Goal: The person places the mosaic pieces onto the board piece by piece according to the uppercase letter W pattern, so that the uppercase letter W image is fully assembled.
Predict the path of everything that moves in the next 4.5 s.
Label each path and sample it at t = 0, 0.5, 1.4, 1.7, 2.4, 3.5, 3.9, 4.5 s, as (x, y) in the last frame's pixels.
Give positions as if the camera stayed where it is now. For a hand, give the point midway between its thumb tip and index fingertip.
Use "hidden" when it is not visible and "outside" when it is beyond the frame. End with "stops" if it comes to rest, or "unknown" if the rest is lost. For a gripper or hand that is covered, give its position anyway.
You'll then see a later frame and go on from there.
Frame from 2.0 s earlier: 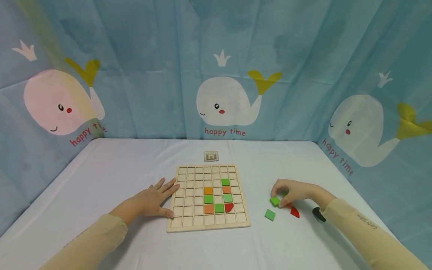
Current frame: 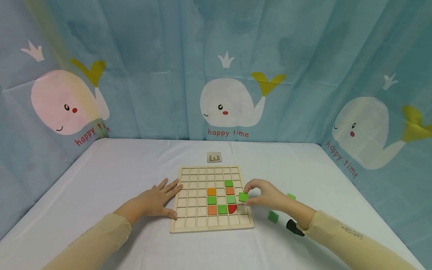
lime green square tile: (243, 197) (233, 198) (213, 206) (207, 207) (203, 209) stops
right hand: (240, 200) (230, 203) (209, 212) (203, 213) (198, 215) (234, 191) (255, 186) (285, 199)

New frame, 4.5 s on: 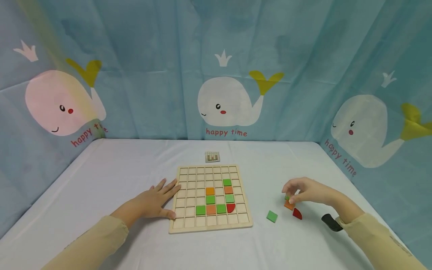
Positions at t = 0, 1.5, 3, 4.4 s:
red quarter-circle tile: (297, 214) (298, 215) (281, 196) (246, 196)
right hand: (284, 199) (295, 219) (275, 196) (242, 196)

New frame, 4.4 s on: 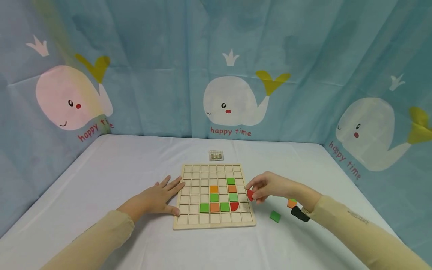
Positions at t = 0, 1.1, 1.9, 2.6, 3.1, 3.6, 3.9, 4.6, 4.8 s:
red quarter-circle tile: (250, 195) (228, 200) (213, 203) (197, 205) stops
right hand: (246, 195) (222, 201) (207, 203) (189, 205) (188, 208) (187, 208) (188, 206) (216, 191) (227, 186)

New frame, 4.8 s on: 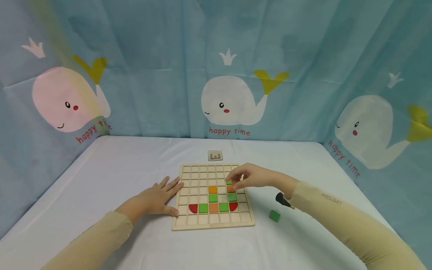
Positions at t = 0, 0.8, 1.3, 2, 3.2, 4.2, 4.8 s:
mint green square tile: (274, 215) (274, 215) (274, 215) (274, 215) (274, 213) (265, 187) (249, 188)
right hand: (225, 187) (259, 188) (268, 196) (272, 212) (272, 214) (262, 189) (245, 187)

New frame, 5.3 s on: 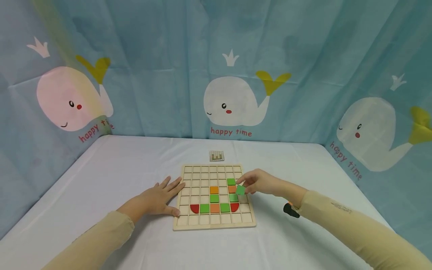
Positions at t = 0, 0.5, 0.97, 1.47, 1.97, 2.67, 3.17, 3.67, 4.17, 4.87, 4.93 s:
mint green square tile: (240, 191) (230, 188) (221, 191) (211, 194) (203, 197) (194, 199) stops
right hand: (237, 190) (226, 188) (217, 191) (207, 194) (199, 197) (191, 198) (192, 196) (212, 185) (239, 176) (267, 179) (270, 180)

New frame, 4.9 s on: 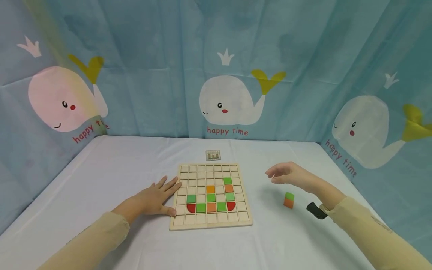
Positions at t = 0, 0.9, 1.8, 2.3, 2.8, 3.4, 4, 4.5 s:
orange square tile: (288, 203) (288, 203) (288, 204) (288, 202) (281, 191) (269, 173) (251, 172) (241, 173)
right hand: (266, 179) (284, 201) (285, 206) (287, 204) (280, 192) (264, 173) (246, 170) (237, 170)

